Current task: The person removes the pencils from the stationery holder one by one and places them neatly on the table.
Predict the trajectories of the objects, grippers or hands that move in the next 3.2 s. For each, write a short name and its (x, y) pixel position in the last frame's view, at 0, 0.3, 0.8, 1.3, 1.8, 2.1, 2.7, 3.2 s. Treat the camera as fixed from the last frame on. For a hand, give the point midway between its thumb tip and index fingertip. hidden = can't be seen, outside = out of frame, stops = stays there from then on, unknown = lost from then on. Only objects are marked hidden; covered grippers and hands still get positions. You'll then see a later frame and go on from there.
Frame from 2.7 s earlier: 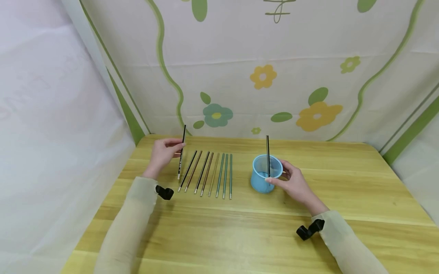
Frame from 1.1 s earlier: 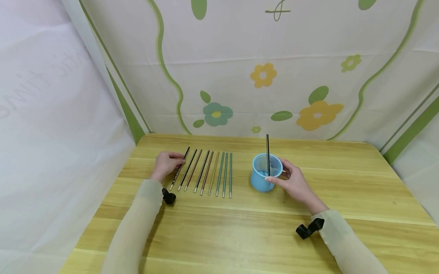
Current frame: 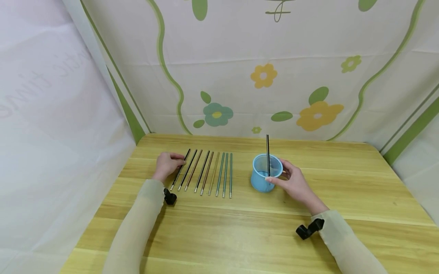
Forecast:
left hand: (184, 161) (184, 160) (183, 157) (186, 151) (199, 148) (207, 147) (225, 150) (235, 151)

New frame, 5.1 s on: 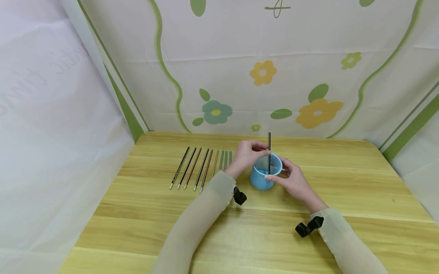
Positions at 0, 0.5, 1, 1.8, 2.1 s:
black pencil with pale stripes: (269, 155) (267, 154) (267, 152) (265, 149) (262, 145)
left hand: (271, 150) (269, 149) (269, 146) (266, 142) (263, 137)

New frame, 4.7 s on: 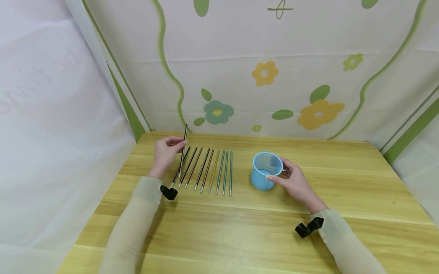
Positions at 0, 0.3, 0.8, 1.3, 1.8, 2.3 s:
black pencil with pale stripes: (183, 151) (176, 151) (174, 155) (174, 163) stops
left hand: (185, 140) (177, 141) (176, 146) (177, 154) stops

